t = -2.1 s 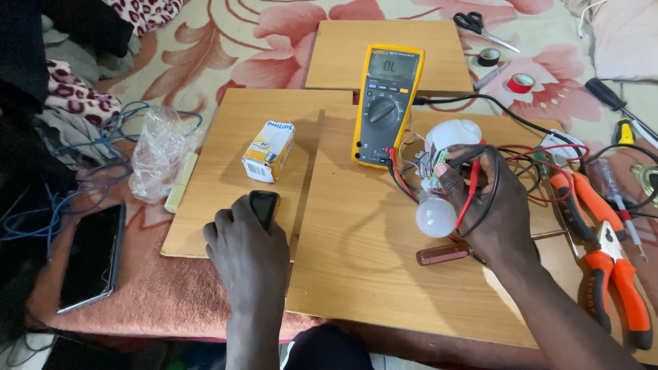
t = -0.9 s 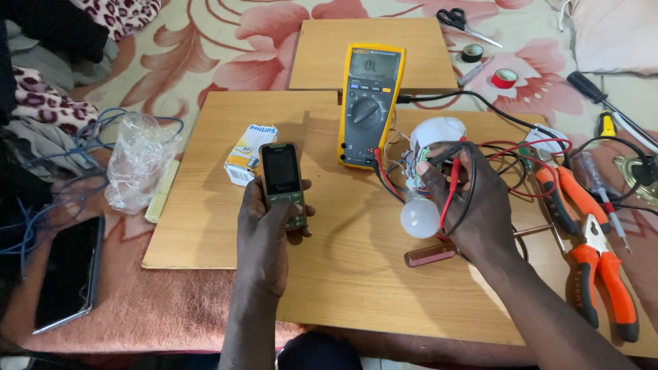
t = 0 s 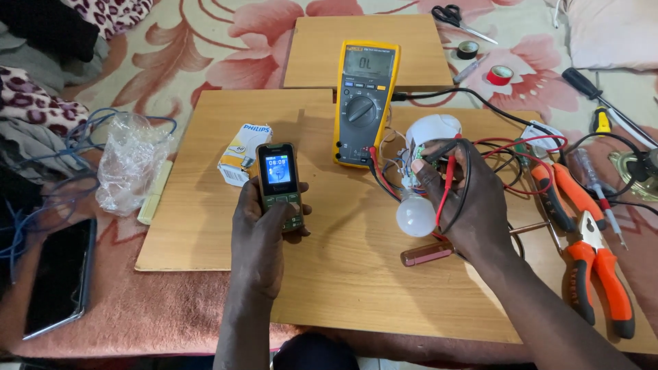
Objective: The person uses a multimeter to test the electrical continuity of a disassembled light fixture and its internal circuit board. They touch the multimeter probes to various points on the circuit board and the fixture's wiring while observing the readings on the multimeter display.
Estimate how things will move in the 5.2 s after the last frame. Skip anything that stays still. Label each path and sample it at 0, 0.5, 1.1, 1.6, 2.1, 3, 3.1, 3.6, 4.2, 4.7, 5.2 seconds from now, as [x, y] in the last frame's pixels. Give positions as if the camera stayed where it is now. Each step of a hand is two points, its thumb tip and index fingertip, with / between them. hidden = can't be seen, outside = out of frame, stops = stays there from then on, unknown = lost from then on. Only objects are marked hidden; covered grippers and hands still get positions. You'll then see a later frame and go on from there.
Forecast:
dark green keypad phone: [280, 186] [279, 186] [272, 190] [247, 206] [252, 207] [247, 213] stops
disassembled light fixture with circuit board and bulb: [422, 164] [421, 164] [422, 164] [422, 164] [422, 165] [426, 165] [426, 165] [436, 162] stops
red multimeter probe: [450, 169] [450, 168] [451, 168] [451, 168] [452, 169] [464, 170] [471, 171] [473, 171] [477, 166] stops
black multimeter probe: [441, 151] [440, 151] [441, 151] [442, 151] [441, 152] [467, 145] [471, 142] [470, 146] [399, 152] [394, 157] [393, 154]
left hand: [292, 205]/[286, 177] [294, 207]/[288, 180] [289, 198]/[283, 179] [265, 219]/[238, 206] [272, 211]/[234, 199] [386, 158]/[384, 146] [396, 143]/[395, 131] [432, 161]/[437, 147] [421, 147]/[414, 140] [429, 154]/[421, 154] [442, 153]/[434, 161]
right hand: [418, 164]/[427, 157] [418, 164]/[425, 158] [418, 164]/[425, 160] [419, 164]/[427, 157] [419, 164]/[427, 157] [441, 143]/[434, 146] [447, 139]/[435, 143] [441, 143]/[433, 143] [450, 162]/[449, 142] [452, 159]/[446, 142] [454, 156]/[448, 140]

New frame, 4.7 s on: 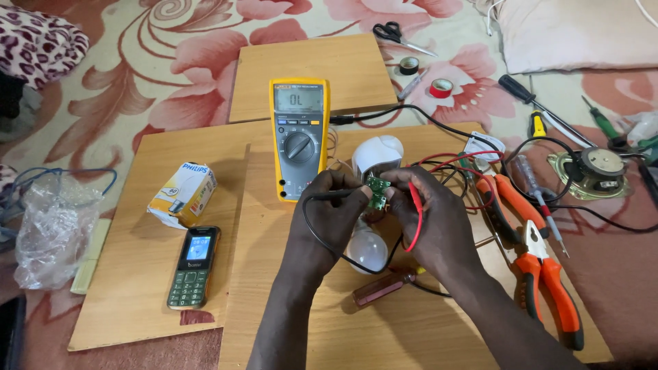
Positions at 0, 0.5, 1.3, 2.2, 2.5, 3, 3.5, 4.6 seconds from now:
red multimeter probe: [414, 194] [417, 193] [417, 193] [419, 193] [418, 195] [418, 195] [435, 197] [426, 192]
black multimeter probe: [334, 194] [330, 192] [327, 190] [328, 189] [325, 188] [320, 187] stops
left hand: [366, 188]/[361, 187] [376, 188]/[374, 193] [369, 186]/[368, 191] [376, 186]/[374, 192] [374, 182]/[373, 190] [369, 178]/[370, 182] stops
right hand: [390, 190]/[383, 173] [393, 186]/[386, 170] [397, 180]/[388, 171] [392, 189]/[388, 173] [389, 187]/[387, 171] [390, 189]/[387, 175] [410, 167]/[391, 162] [396, 182]/[392, 171]

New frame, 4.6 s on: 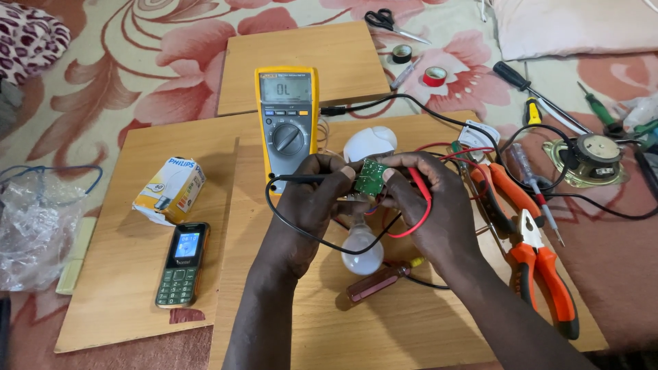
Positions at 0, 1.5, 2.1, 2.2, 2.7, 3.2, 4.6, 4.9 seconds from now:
red multimeter probe: [418, 182] [424, 169] [407, 177] [406, 176] [407, 176] [413, 171] stops
left hand: [355, 167]/[355, 173] [357, 168]/[355, 175] [350, 170]/[346, 181] [350, 169]/[344, 183] [346, 166]/[344, 178] [347, 167]/[344, 180] [351, 162]/[349, 180] [353, 166]/[348, 174]
right hand: [387, 172]/[384, 161] [409, 167]/[414, 147] [386, 177]/[379, 168] [386, 178]/[377, 165] [387, 177]/[377, 169] [391, 171]/[382, 169] stops

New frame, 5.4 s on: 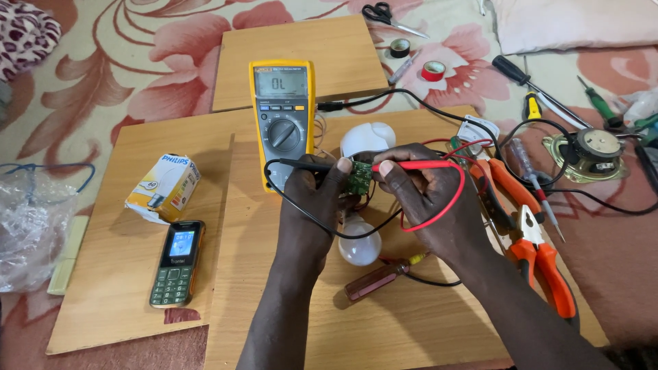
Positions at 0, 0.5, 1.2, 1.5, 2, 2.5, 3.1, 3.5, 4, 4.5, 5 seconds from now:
red multimeter probe: [412, 164] [413, 165] [414, 163] [414, 164] [422, 160] [413, 178] [427, 168] [408, 176] [401, 183] [403, 181] [407, 178]
black multimeter probe: [308, 166] [311, 166] [311, 166] [312, 166] [307, 163] [302, 164] [312, 162] [324, 173] [317, 177] [314, 186] [313, 180]
left hand: [348, 159]/[346, 175] [352, 161]/[343, 178] [351, 162]/[348, 178] [353, 162]/[348, 178] [346, 155]/[348, 175] [341, 153]/[346, 168] [337, 152]/[348, 148] [362, 163]/[356, 172] [357, 165]/[365, 171] [347, 152]/[351, 173] [341, 155]/[343, 192]
right hand: [386, 164]/[374, 166] [386, 165]/[373, 165] [387, 163]/[375, 165] [386, 163]/[375, 164] [399, 154]/[385, 156] [378, 173]/[375, 162] [387, 175]/[392, 152] [373, 186]/[374, 161] [363, 190]/[368, 169] [370, 198]/[371, 165] [367, 185]/[376, 160]

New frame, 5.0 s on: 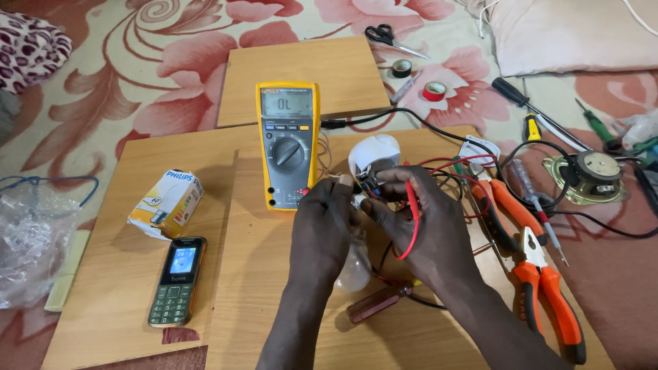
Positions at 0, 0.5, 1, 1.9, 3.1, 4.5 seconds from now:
left hand: [346, 175]/[347, 212] [359, 187]/[360, 201] [350, 188]/[356, 197] [356, 194]/[357, 198] [356, 210]/[353, 193] [364, 201]/[358, 203]
right hand: [371, 205]/[380, 181] [370, 208]/[370, 184] [370, 208]/[377, 183] [379, 207]/[384, 189] [398, 180]/[387, 169] [387, 185]/[390, 177]

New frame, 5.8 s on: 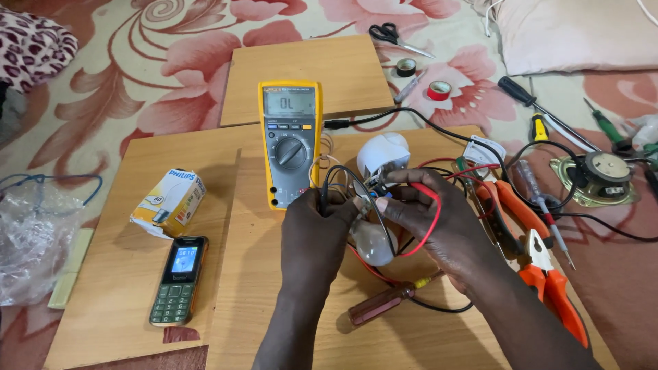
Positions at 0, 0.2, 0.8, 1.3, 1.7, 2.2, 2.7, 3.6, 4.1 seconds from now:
red multimeter probe: [422, 189] [420, 189] [415, 194] [404, 203] [407, 191] [389, 195] [398, 207] stops
left hand: [363, 201]/[349, 203] [343, 196]/[338, 205] [363, 195]/[361, 189] [353, 193]/[351, 189] [352, 195]/[350, 187] [351, 194]/[350, 188] [362, 187]/[361, 190] [355, 188]/[364, 182] [354, 174]/[351, 206]
right hand: [378, 203]/[389, 176] [377, 208]/[388, 175] [382, 211]/[382, 176] [397, 210]/[387, 189] [424, 174]/[422, 152] [390, 169]/[393, 145] [399, 168]/[408, 160] [393, 181]/[385, 169] [392, 182]/[387, 171]

